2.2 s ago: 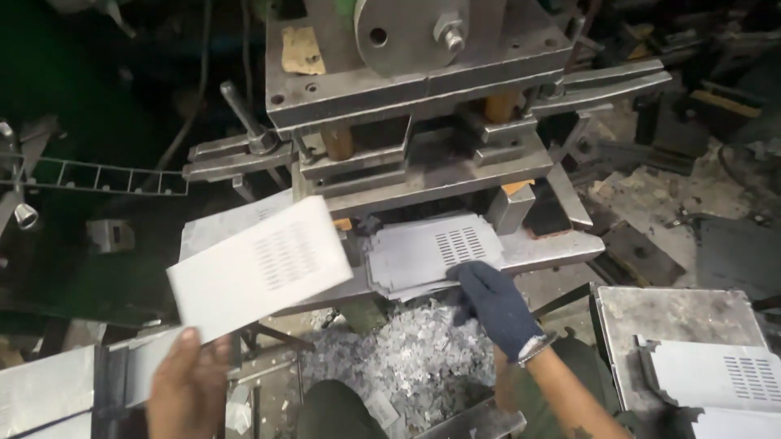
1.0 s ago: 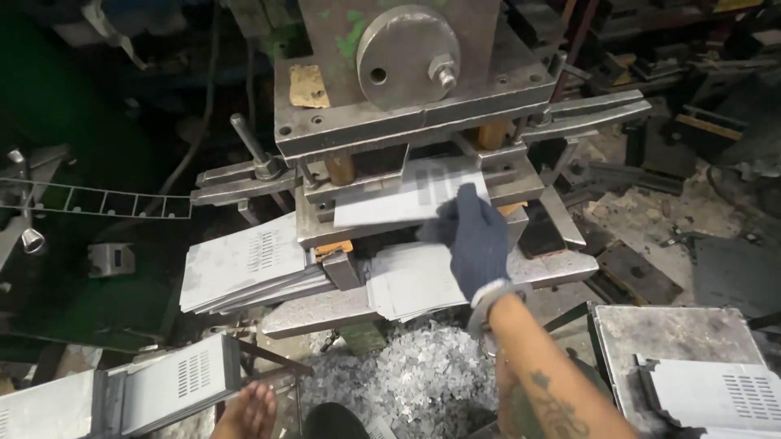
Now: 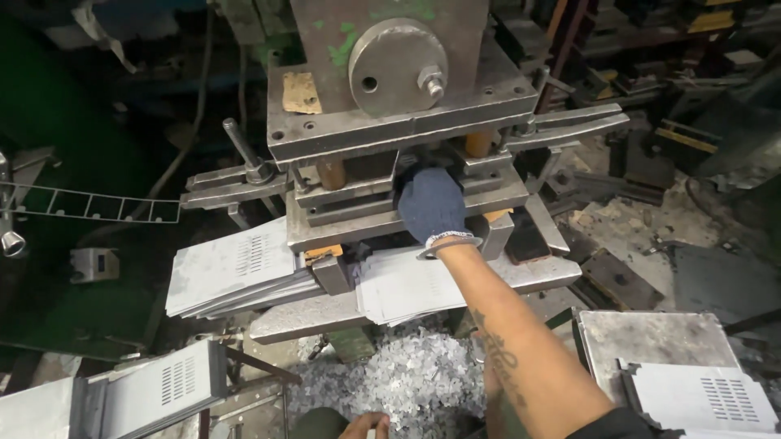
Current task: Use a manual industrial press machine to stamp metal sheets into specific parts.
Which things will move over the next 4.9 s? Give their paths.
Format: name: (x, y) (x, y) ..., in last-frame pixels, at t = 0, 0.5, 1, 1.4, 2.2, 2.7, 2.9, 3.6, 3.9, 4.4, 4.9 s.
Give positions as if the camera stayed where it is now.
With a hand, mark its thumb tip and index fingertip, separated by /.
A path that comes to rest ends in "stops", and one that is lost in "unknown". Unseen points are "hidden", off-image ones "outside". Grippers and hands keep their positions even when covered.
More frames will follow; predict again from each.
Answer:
slotted metal sheet: hidden hidden hidden hidden (400, 213) (409, 282) (409, 282) (409, 282) (409, 282) (409, 282) hidden
slotted metal sheet: (232, 265) (232, 265) (232, 265) (233, 262) (183, 319) (399, 231) (412, 185) hidden hidden hidden (413, 278)
slotted metal sheet: hidden hidden hidden hidden (236, 262) (236, 262) (236, 262) (236, 262) (236, 262) (226, 266) (179, 303)
right hand: (410, 184)/(416, 189) (407, 183)/(414, 190) (406, 183)/(414, 189) (408, 181)/(415, 187) (422, 235)/(412, 237) (429, 286)/(422, 290) (413, 216)/(413, 213) (407, 179)/(413, 186) (407, 179)/(414, 184) (423, 194)/(416, 191) (436, 300)/(425, 308)

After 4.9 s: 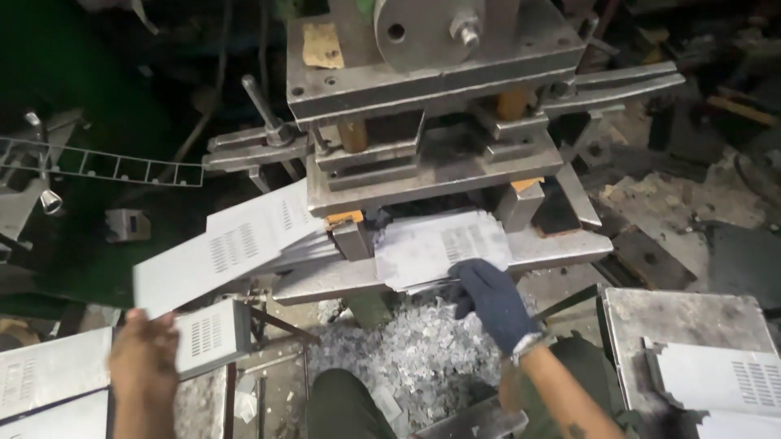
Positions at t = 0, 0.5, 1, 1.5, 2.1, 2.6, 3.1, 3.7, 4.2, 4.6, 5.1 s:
slotted metal sheet: (210, 262) (433, 189) hidden hidden hidden hidden (444, 232) (440, 251) stops
slotted metal sheet: (271, 212) (271, 212) (271, 212) (264, 234) (260, 236) (260, 236) (239, 261) (477, 135) hidden hidden hidden
slotted metal sheet: hidden hidden hidden hidden hidden hidden (272, 218) (272, 218) (272, 218) (256, 225) (267, 236)
left hand: (136, 314)/(151, 314) (341, 220)/(357, 219) (298, 263)/(317, 262) (197, 280)/(208, 282) (196, 294)/(202, 295) (199, 294)/(206, 293) (178, 313)/(186, 310) (362, 197)/(377, 193) (189, 255)/(181, 258) (185, 261)/(189, 267) (191, 297)/(198, 297)
right hand: (464, 273)/(452, 279) (439, 252)/(434, 248) (435, 147)/(438, 154) (439, 146)/(445, 154) (438, 146)/(444, 151) (439, 134)/(441, 143) (470, 255)/(452, 264) (440, 167)/(441, 167) (440, 144)/(445, 153) (439, 146)/(444, 154) (449, 151)/(448, 150)

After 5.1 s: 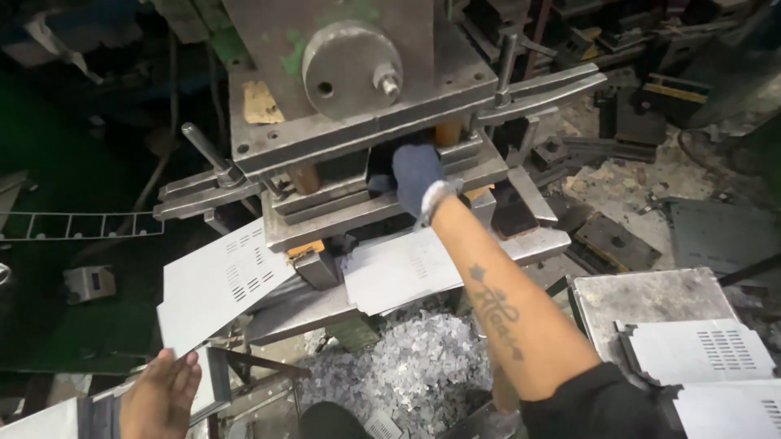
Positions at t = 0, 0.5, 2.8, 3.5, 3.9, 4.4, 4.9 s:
slotted metal sheet: (226, 287) (253, 287) (401, 260) (389, 276) stops
slotted metal sheet: hidden (200, 266) hidden hidden hidden hidden (373, 202)
slotted metal sheet: hidden hidden hidden (213, 285) (213, 285) (208, 283) (183, 304)
left hand: (158, 361)/(166, 360) (180, 349)/(195, 342) unknown
right hand: (398, 174)/(397, 174) (434, 280)/(423, 290) (427, 283)/(412, 290) (374, 175)/(380, 181) (381, 172)/(388, 178) (382, 172)/(387, 177) (403, 219)/(388, 231)

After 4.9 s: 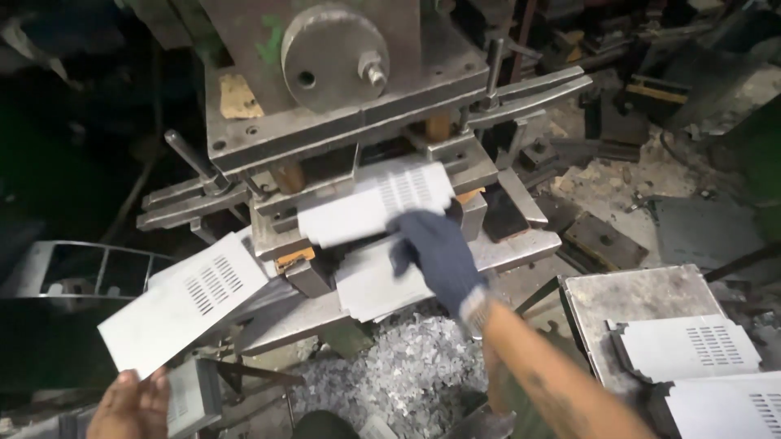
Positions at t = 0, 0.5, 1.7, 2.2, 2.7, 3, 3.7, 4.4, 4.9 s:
slotted metal sheet: (376, 204) (392, 274) (392, 274) (392, 274) hidden hidden hidden hidden hidden
slotted metal sheet: (183, 305) (379, 210) hidden hidden (408, 275) (392, 275) (392, 275) (392, 275) hidden
slotted metal sheet: hidden (213, 278) (196, 288) (148, 321) (335, 248) (387, 174) hidden hidden (404, 249)
slotted metal sheet: hidden hidden hidden (201, 281) (201, 281) (201, 281) (201, 281) (181, 310) (206, 313)
left hand: (127, 373)/(139, 367) (299, 249)/(312, 248) (124, 339)/(139, 348) (77, 385)/(86, 381) (242, 299)/(258, 299) (301, 229)/(326, 227) (138, 356)/(177, 346) (130, 382)/(141, 380) (142, 378)/(159, 373)
right hand: (406, 220)/(391, 233) (411, 261)/(408, 267) (381, 175)/(388, 179) (398, 177)/(398, 175) (429, 285)/(418, 293) (391, 208)/(385, 200) (388, 174)/(394, 175) (390, 171)/(392, 175) (433, 278)/(417, 291)

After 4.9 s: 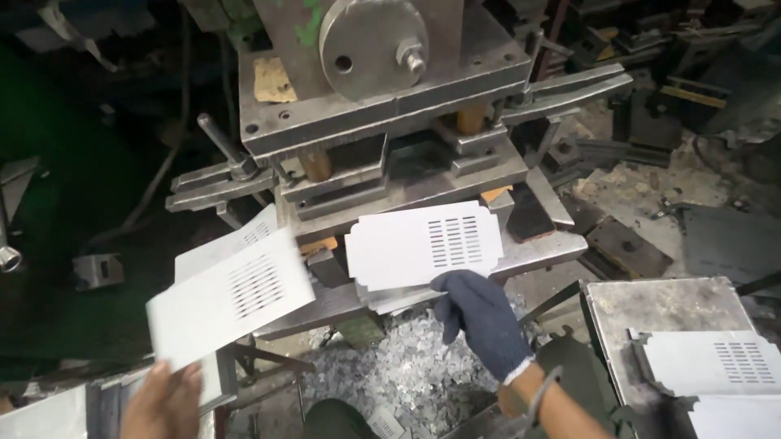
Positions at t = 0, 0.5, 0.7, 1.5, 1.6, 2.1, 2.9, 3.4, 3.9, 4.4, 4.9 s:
slotted metal sheet: (423, 246) (411, 271) (411, 271) (411, 271) (411, 271) (411, 271) hidden hidden hidden hidden hidden
slotted metal sheet: (229, 300) (413, 168) hidden hidden hidden (401, 169) (408, 273) (408, 273) (408, 273) (408, 273) hidden
slotted metal sheet: (226, 244) (226, 244) (226, 244) (230, 268) (231, 266) (204, 295) (410, 172) hidden hidden hidden (426, 267)
slotted metal sheet: hidden hidden hidden hidden hidden (228, 259) (228, 259) (228, 259) (214, 278) (193, 299) (337, 259)
left hand: (161, 361)/(177, 357) (329, 224)/(353, 221) (323, 256)/(344, 252) (186, 324)/(195, 322) (185, 328)/(193, 327) (154, 364)/(166, 362) (320, 226)/(342, 225) (169, 296)/(160, 302) (148, 324)/(160, 333) (125, 367)/(136, 363) (243, 308)/(261, 303)
right hand: (451, 277)/(434, 289) (422, 213)/(421, 207) (401, 169)/(408, 170) (404, 167)/(412, 173) (405, 167)/(412, 173) (413, 184)/(406, 193) (405, 190)/(408, 193) (401, 169)/(411, 176) (403, 170)/(410, 176) (411, 180)/(405, 183) (439, 281)/(428, 286)

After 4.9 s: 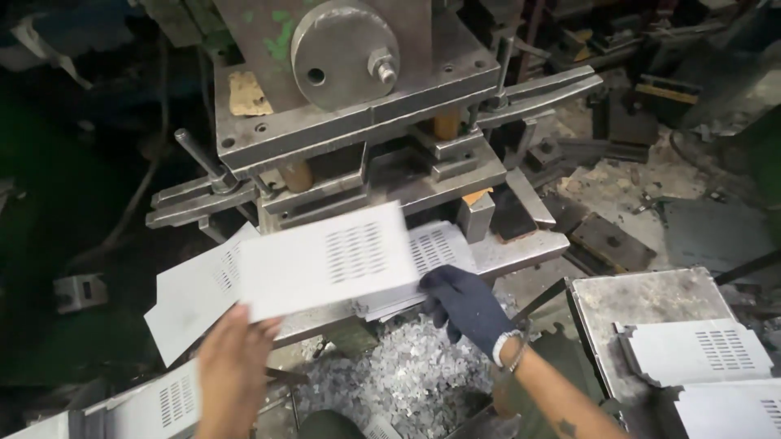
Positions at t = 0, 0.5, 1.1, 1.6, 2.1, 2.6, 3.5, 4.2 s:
slotted metal sheet: (417, 266) (399, 273) (399, 273) (399, 273) hidden hidden hidden hidden
slotted metal sheet: (327, 261) hidden hidden hidden (406, 232) (396, 271) stops
slotted metal sheet: (201, 293) (201, 293) (209, 289) (205, 299) (193, 318) (394, 200) hidden hidden
slotted metal sheet: hidden hidden hidden hidden (217, 266) (217, 266) (217, 266) (186, 307)
left hand: (234, 313)/(252, 308) (292, 256)/(316, 253) (140, 340)/(163, 341) (150, 360)/(160, 359) (145, 383)/(158, 376) (307, 238)/(324, 236) (166, 302)/(159, 314) (129, 381)/(141, 381)
right hand: (430, 279)/(419, 285) (381, 169)/(387, 174) (383, 171)/(389, 176) (391, 170)/(393, 177) (428, 264)/(414, 276) (407, 256)/(406, 259) (391, 172)/(396, 177) (403, 184)/(398, 179)

